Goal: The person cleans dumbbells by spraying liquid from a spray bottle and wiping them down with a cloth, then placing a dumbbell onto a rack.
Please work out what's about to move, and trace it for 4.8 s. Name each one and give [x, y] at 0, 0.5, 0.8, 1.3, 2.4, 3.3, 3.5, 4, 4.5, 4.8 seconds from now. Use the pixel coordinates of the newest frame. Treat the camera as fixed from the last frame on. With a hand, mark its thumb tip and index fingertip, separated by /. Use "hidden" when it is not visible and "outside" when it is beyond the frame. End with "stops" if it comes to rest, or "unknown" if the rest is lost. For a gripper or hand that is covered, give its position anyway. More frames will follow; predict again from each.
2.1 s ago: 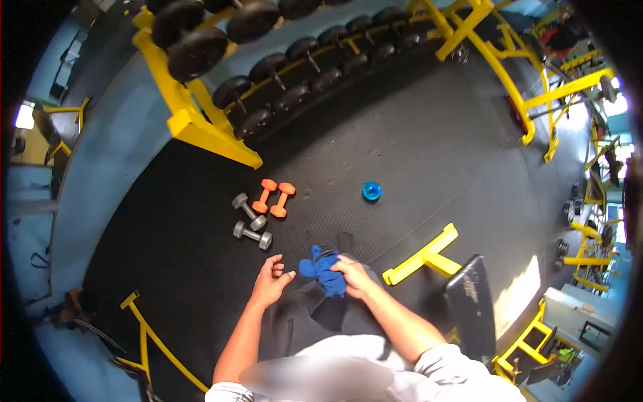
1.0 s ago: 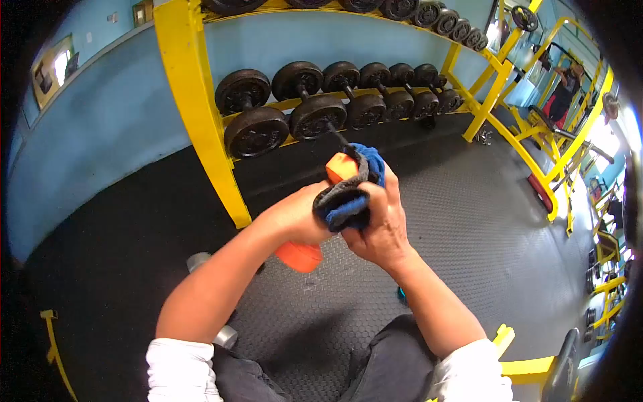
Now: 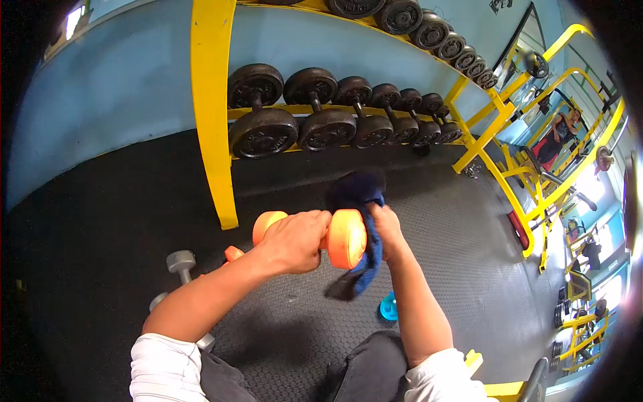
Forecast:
blue and grey cloth: [364, 226] [306, 229] [302, 239] [314, 224] [328, 283] [372, 206] [372, 215] [362, 241] [327, 291] [310, 283]
orange dumbbell: [309, 235] [305, 220] [336, 229] [292, 211] [325, 241] [326, 195] [339, 212] [332, 204] [288, 246] [282, 249]
left hand: [318, 244]/[329, 229] [309, 187]/[321, 195] [318, 202]/[303, 158] [307, 208]/[296, 194] [316, 214]/[324, 183] [337, 220]/[331, 172] [354, 244]/[350, 182] [331, 230]/[341, 187] [302, 239]/[299, 210] [296, 231]/[286, 207]
right hand: [362, 204]/[352, 210] [310, 229]/[306, 206] [332, 218]/[322, 201] [312, 251]/[301, 219] [350, 240]/[333, 244] [362, 243]/[372, 213] [365, 233]/[371, 207] [380, 215]/[358, 225] [289, 266]/[296, 242] [274, 253]/[277, 245]

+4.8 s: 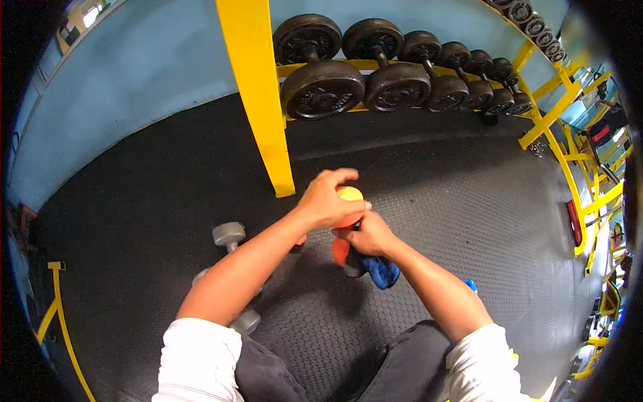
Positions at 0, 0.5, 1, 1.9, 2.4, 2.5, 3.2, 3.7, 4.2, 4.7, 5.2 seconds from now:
blue and grey cloth: [375, 268] [324, 198] [300, 208] [395, 213] [414, 252] [405, 252] [438, 318] [424, 248] [428, 224] [409, 235] [414, 234]
orange dumbbell: [346, 227] [305, 169] [300, 178] stops
orange dumbbell: [299, 241] [299, 241] [299, 241] [278, 244] [334, 239] [348, 263] [388, 240] [372, 257] [366, 232] [377, 236] [381, 238]
left hand: [364, 209]/[352, 178] [280, 323]/[283, 278] [298, 296]/[293, 246] [285, 259]/[270, 241] [345, 258]/[343, 243] [373, 277]/[368, 262] [391, 263]/[399, 251] [378, 283]/[380, 267] [377, 264]/[375, 246] [391, 241]/[392, 245] [399, 239]/[387, 231]
right hand: [336, 232]/[340, 222] [302, 178]/[315, 172] [295, 194]/[303, 193] [426, 184]/[402, 184] [416, 276]/[424, 248] [391, 284]/[392, 258] [411, 320]/[401, 314] [444, 265]/[426, 233] [438, 234]/[423, 219] [400, 252]/[378, 237] [405, 261]/[398, 233]

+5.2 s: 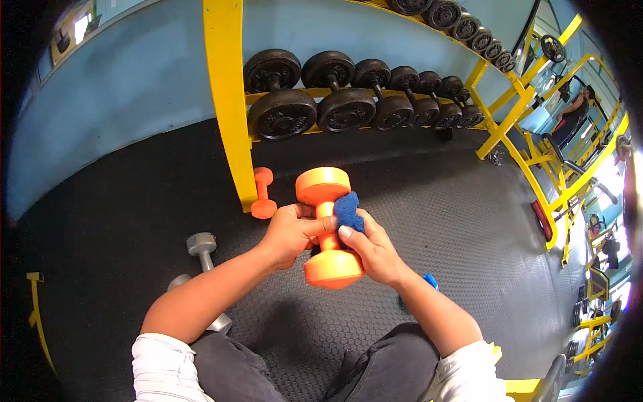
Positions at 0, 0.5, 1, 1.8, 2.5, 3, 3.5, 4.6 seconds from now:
blue and grey cloth: [348, 212] [337, 237] [332, 263] [322, 256] [321, 262] [348, 255] [388, 237] [378, 220]
orange dumbbell: [328, 227] [340, 227] [343, 243] [318, 254] [296, 222] [332, 237] [307, 183] [295, 187]
left hand: [336, 218]/[329, 216] [333, 217]/[345, 212] [339, 245]/[324, 198] [321, 242]/[326, 204] [302, 212]/[286, 184] [310, 213]/[326, 171] [310, 210]/[306, 149] [296, 197]/[281, 142]
right hand: [340, 232]/[336, 214] [354, 225]/[342, 213] [352, 249]/[337, 231] [323, 272]/[316, 245] [345, 278]/[337, 264] [360, 238]/[339, 255] [412, 225]/[382, 212] [411, 192]/[375, 199]

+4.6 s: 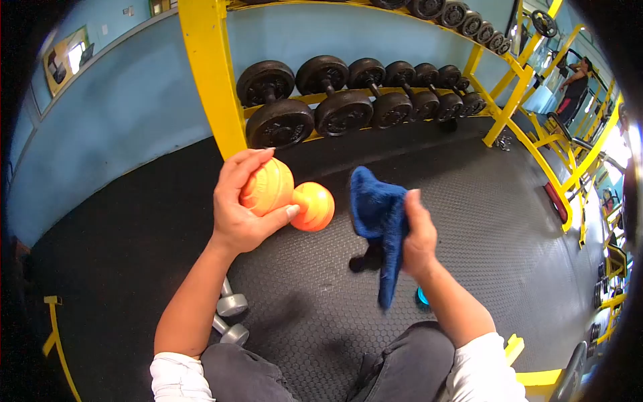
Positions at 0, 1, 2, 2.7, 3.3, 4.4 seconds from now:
blue and grey cloth: [378, 223] [333, 216] [305, 237] [300, 219] [366, 292] [316, 212]
orange dumbbell: [288, 198] [310, 197] [298, 191] stops
grey dumbbell: [226, 288] [226, 288] [220, 273] [277, 279] [303, 262] [283, 230]
left hand: [290, 208]/[269, 156] [226, 283]/[200, 281] [233, 275]/[214, 278] [324, 252]/[333, 217] [305, 272]/[307, 257] [296, 210]/[306, 202]
right hand: [409, 191]/[373, 202] [305, 205]/[311, 202] [307, 243]/[312, 229] [329, 267]/[302, 237] [351, 219]/[331, 237] [327, 224]/[317, 218]

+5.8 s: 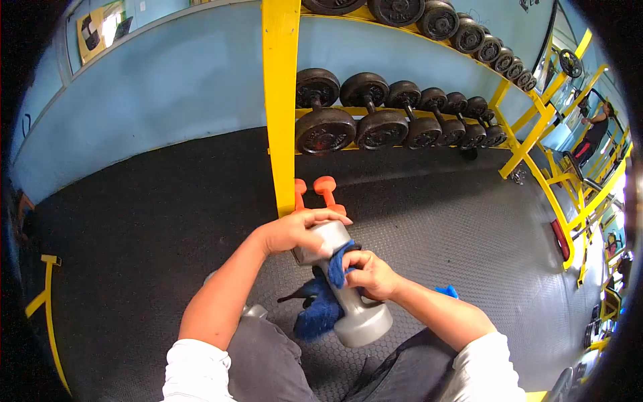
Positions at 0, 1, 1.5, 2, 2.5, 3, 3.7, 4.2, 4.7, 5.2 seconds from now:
blue and grey cloth: [321, 299] [334, 310] [334, 267] [352, 258] [345, 255] [371, 252] [402, 255] [344, 277] [365, 234] [396, 241]
grey dumbbell: [342, 286] [347, 302] [346, 268] [343, 254] [317, 220] [331, 233] [313, 202] [320, 220] [314, 220] [319, 242]
left hand: [325, 254]/[349, 224] [334, 252]/[325, 264] [345, 220]/[318, 207] [355, 225]/[356, 220] [326, 192]/[322, 190] [335, 197]/[330, 200] [328, 191]/[316, 191] [315, 181]/[311, 187] [317, 191]/[307, 191] [339, 223]/[330, 213]
right hand: [341, 283]/[339, 280] [338, 292]/[336, 289] [350, 258]/[350, 250] [348, 240]/[350, 231] [352, 291]/[357, 278] [371, 237]/[357, 233] [440, 222]/[417, 211] [390, 221]/[346, 226] [389, 213]/[349, 210] [345, 265]/[353, 250]

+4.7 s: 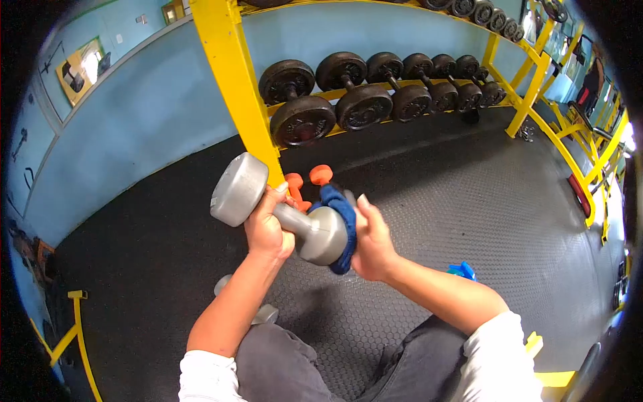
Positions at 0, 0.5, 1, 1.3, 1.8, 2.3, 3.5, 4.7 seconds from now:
blue and grey cloth: [342, 223] [386, 223] [367, 302] [363, 292] [294, 247] [298, 227] [378, 244] [338, 233]
grey dumbbell: [286, 216] [305, 237] [339, 263] [321, 257] [259, 217] [265, 206] [270, 209] [270, 209]
grey dumbbell: [245, 301] [245, 301] [245, 301] [245, 301] [245, 301] [245, 301] [245, 301] [261, 288]
left hand: [282, 186]/[272, 188] [323, 214]/[313, 205] [348, 253]/[345, 253] [275, 266]/[257, 247] [279, 282]/[255, 251] [278, 280]/[253, 247] [249, 280]/[239, 280] [269, 290]/[253, 287]
right hand: [363, 196]/[323, 200] [335, 257]/[343, 239] [329, 276]/[332, 270] [313, 269]/[319, 266] [253, 222]/[263, 220] [260, 211]/[264, 210] [371, 228]/[371, 218] [313, 202]/[328, 193]

